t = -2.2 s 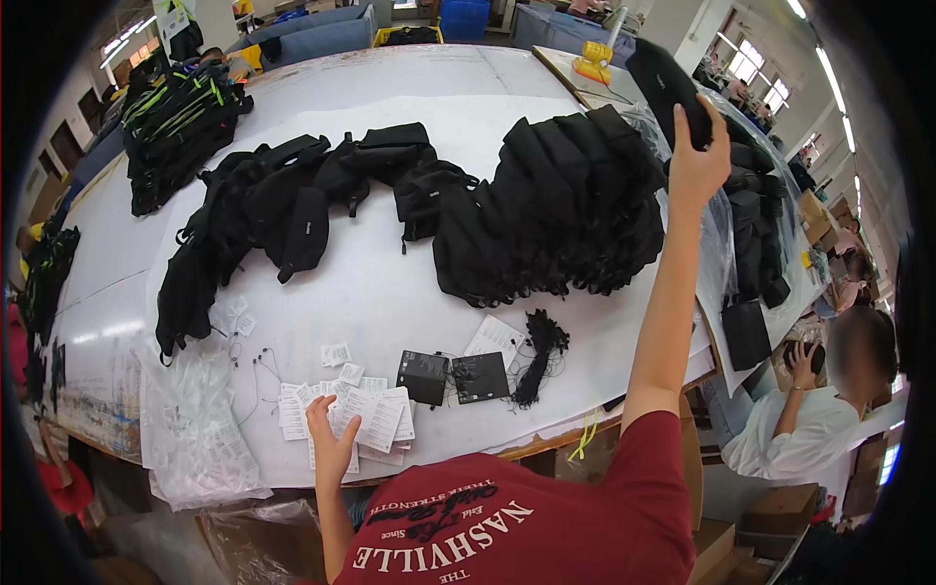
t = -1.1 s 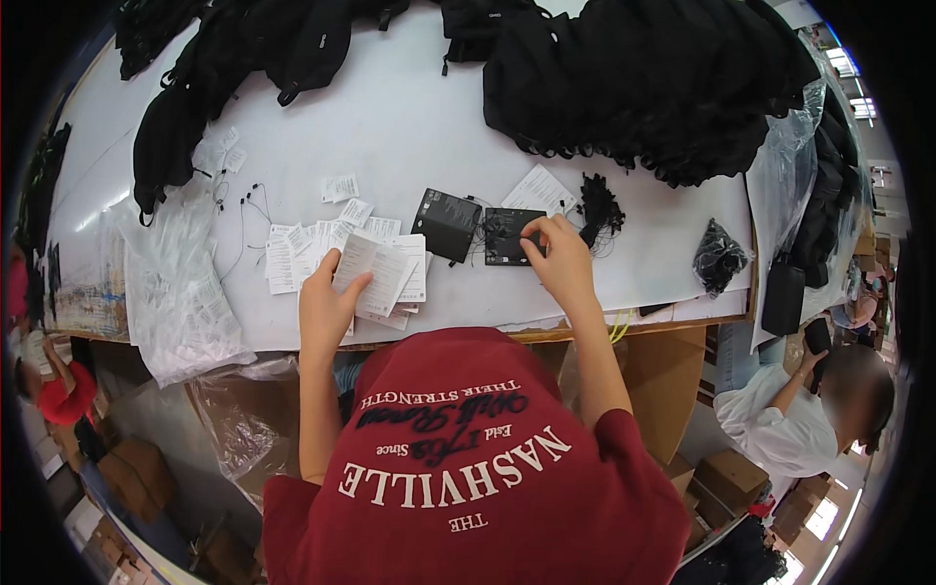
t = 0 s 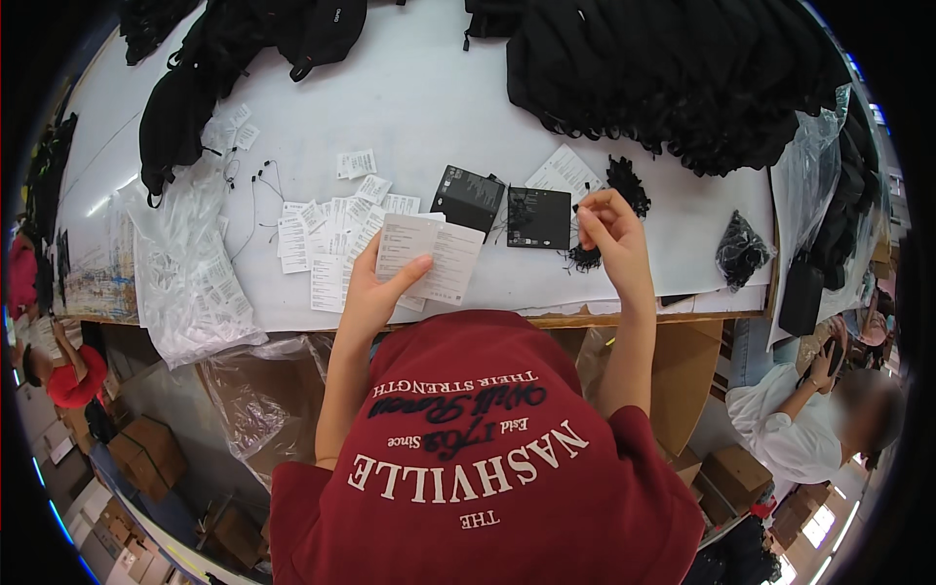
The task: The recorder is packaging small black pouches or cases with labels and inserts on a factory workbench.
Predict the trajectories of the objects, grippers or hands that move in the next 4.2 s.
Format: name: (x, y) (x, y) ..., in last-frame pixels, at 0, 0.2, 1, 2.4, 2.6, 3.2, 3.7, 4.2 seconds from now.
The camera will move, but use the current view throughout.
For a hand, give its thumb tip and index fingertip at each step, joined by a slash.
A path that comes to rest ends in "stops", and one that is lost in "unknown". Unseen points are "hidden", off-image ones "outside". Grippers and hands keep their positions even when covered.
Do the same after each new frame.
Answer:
folded black-and-white hang tag: (430, 257) (431, 260) (492, 209) (472, 224) (472, 224) (467, 212) (471, 235) (480, 251)
thin black tag string: (578, 209) (621, 225) (534, 199) (494, 251) (494, 246) (509, 238) (503, 242) (510, 253)
left hand: (426, 261)/(416, 229) (426, 258)/(411, 223) (513, 226)/(512, 199) (469, 240)/(478, 217) (473, 238)/(477, 216) (489, 222)/(481, 203) (483, 236)/(481, 222) (495, 256)/(495, 242)
right hand: (582, 212)/(582, 207) (621, 222)/(621, 215) (543, 214)/(533, 187) (495, 243)/(498, 235) (488, 241)/(491, 236) (524, 226)/(530, 230) (504, 226)/(511, 225) (509, 244)/(517, 232)

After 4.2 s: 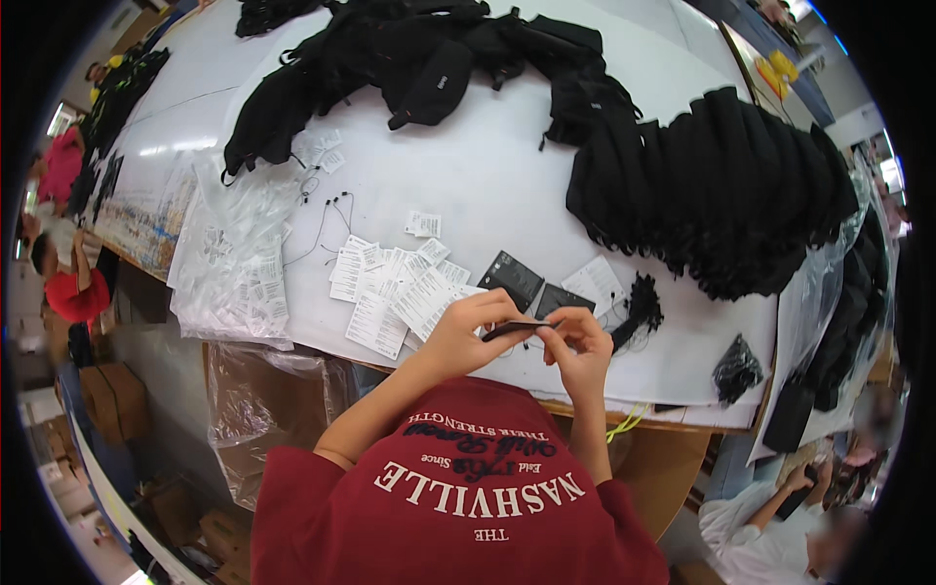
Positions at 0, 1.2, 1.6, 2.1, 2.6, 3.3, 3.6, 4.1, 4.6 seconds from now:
folded black-and-white hang tag: (515, 329) (494, 302) (528, 329) (546, 358) (559, 351) (552, 338) (550, 339) (549, 329) (548, 354)
black zip pouch: hidden hidden hidden hidden hidden (447, 225) (449, 211) (465, 235) (474, 253)
bunch of black pouches: (266, 124) (266, 124) (278, 135) (284, 137) (271, 138) (473, 186) (467, 180) (456, 208) (456, 208)
left hand: (526, 336)/(529, 324) (457, 199)/(445, 177) (320, 126)/(278, 86) (302, 120)/(286, 99) (316, 103)/(294, 65) (407, 175)/(388, 160) (397, 218)/(382, 206) (448, 276)/(426, 263) (463, 319)/(461, 313)
right hand: (539, 330)/(548, 321) (518, 313)/(513, 313) (544, 304)/(540, 309) (559, 327)/(554, 330) (588, 350)/(584, 360) (583, 337)/(573, 338) (580, 337)/(574, 340) (581, 326)/(575, 326) (584, 358)/(575, 349)

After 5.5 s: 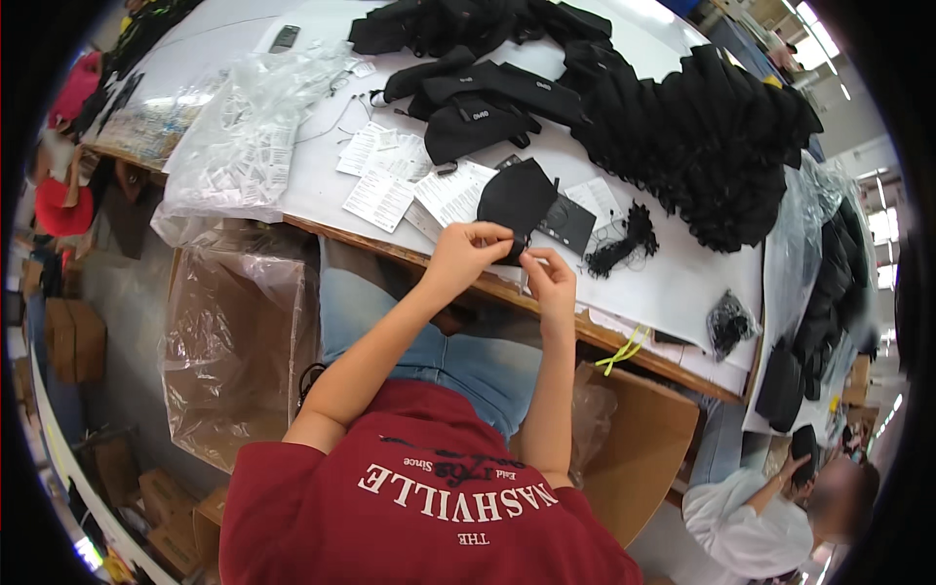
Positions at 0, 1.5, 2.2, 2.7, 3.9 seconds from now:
folded black-and-white hang tag: hidden hidden (513, 315) (518, 335) hidden
black zip pouch: (516, 200) (528, 213) (528, 214) (524, 227) (517, 285)
left hand: (509, 245)/(510, 237) (508, 292)/(505, 290) (503, 300)/(497, 294) (516, 326)/(515, 321) (491, 294)/(512, 280)
right hand: (522, 255)/(521, 255) (530, 287)/(531, 289) (515, 294)/(516, 300) (551, 279)/(538, 278) (549, 302)/(561, 303)

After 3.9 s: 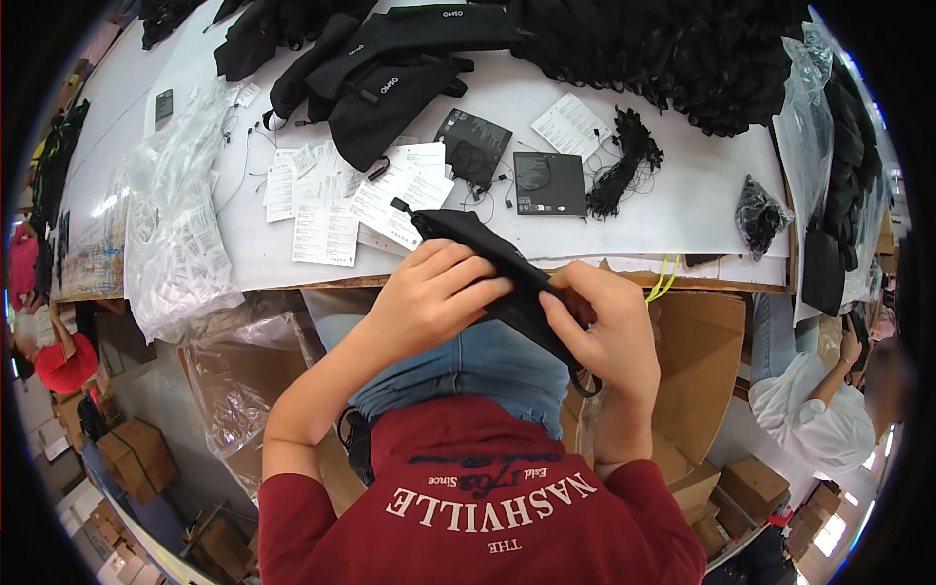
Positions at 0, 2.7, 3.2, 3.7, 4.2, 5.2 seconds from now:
folded black-and-white hang tag: hidden (619, 254) (611, 252) (547, 270) (492, 302) hidden
black zip pouch: (505, 285) (483, 332) (482, 334) (484, 326) (500, 340) (465, 351)
left hand: (479, 302)/(496, 283) (461, 347)/(452, 331) (463, 349)/(454, 333) (459, 348)/(455, 328) (467, 358)/(467, 340) (306, 162)/(294, 144)
right hand: (549, 295)/(564, 292) (597, 244)/(591, 246) (582, 245)/(578, 252) (574, 235)/(569, 249) (497, 282)/(516, 292) (502, 380)/(501, 364)

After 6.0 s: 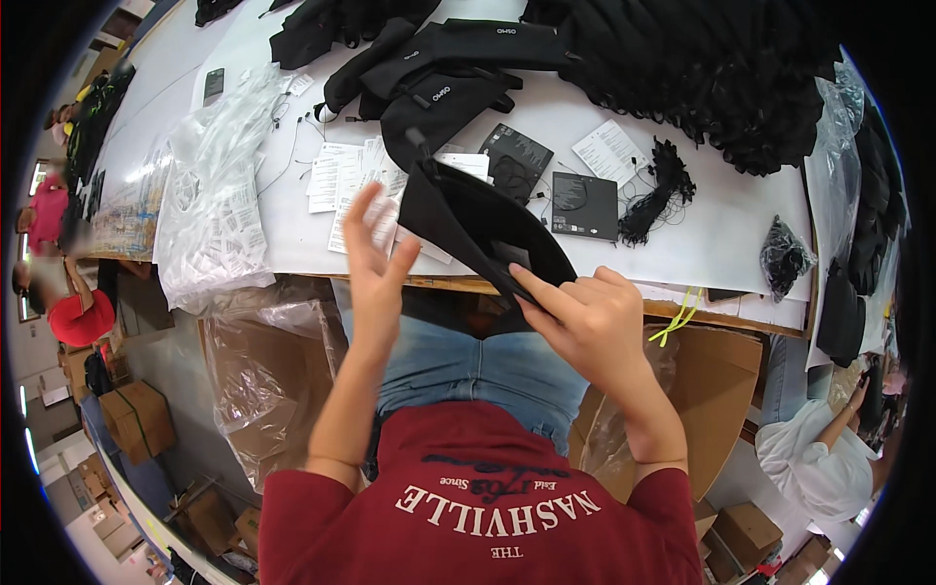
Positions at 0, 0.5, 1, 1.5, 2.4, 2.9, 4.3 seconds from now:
folded black-and-white hang tag: (510, 259) (481, 253) (454, 247) (445, 268) hidden hidden hidden
black zip pouch: (480, 231) (425, 265) (431, 232) (420, 247) (476, 262) (482, 258) (498, 289)
left hand: (416, 233)/(373, 186) (420, 251)/(468, 230) (389, 249)/(455, 229) (416, 291)/(463, 263) (479, 302)/(478, 256) (494, 283)/(489, 258) (446, 284)/(432, 219)
right hand: (529, 305)/(519, 273) (483, 300)/(500, 302) (499, 280)/(503, 276) (474, 292)/(478, 288) (540, 237)/(513, 230) (536, 238)/(543, 229) (552, 332)/(556, 268)

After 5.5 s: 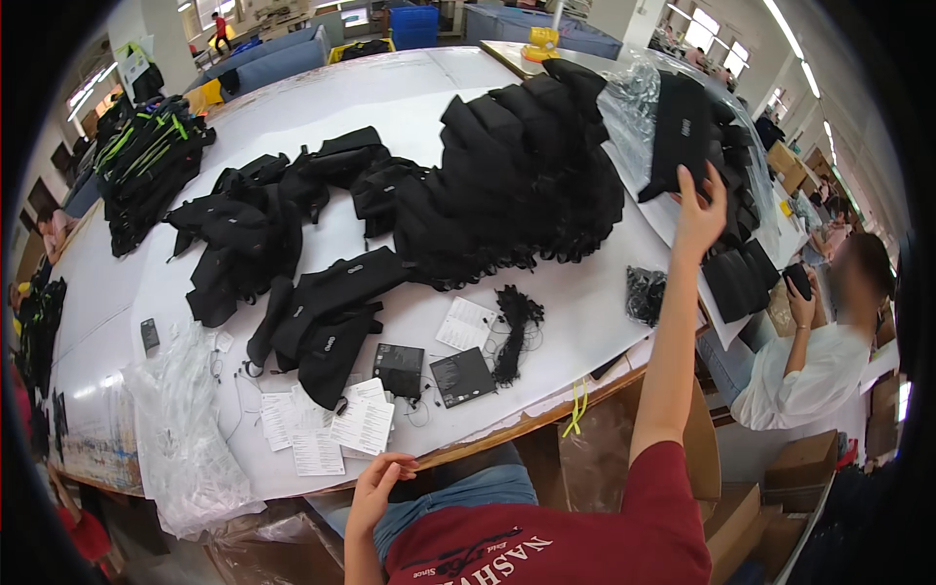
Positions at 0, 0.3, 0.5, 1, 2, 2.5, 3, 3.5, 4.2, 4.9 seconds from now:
black zip pouch: (682, 135) (594, 106) (598, 99) (609, 111) hidden hidden hidden hidden hidden hidden
folded black-and-white hang tag: (361, 423) (361, 423) (361, 423) (361, 423) (361, 423) (361, 423) (361, 423) (361, 423) (359, 440) (398, 451)
thin black tag string: hidden hidden hidden hidden hidden hidden hidden (539, 356) (520, 350) (445, 345)
left hand: (394, 462)/(408, 455) (404, 466)/(417, 459) (425, 473)/(437, 461) (553, 566)/(581, 536) (242, 568)/(343, 540) outside (320, 431)/(296, 420) (343, 429)/(324, 416) (337, 443)/(330, 439) (383, 446)/(383, 426)
right hand: (682, 167)/(704, 163) (612, 132)/(615, 134) (612, 132)/(616, 128) (631, 147)/(635, 145) (564, 333)/(564, 315) (561, 333)/(558, 317) (519, 363)/(526, 357) (540, 353)/(544, 358) (514, 351)/(523, 349) (440, 354)/(446, 356)

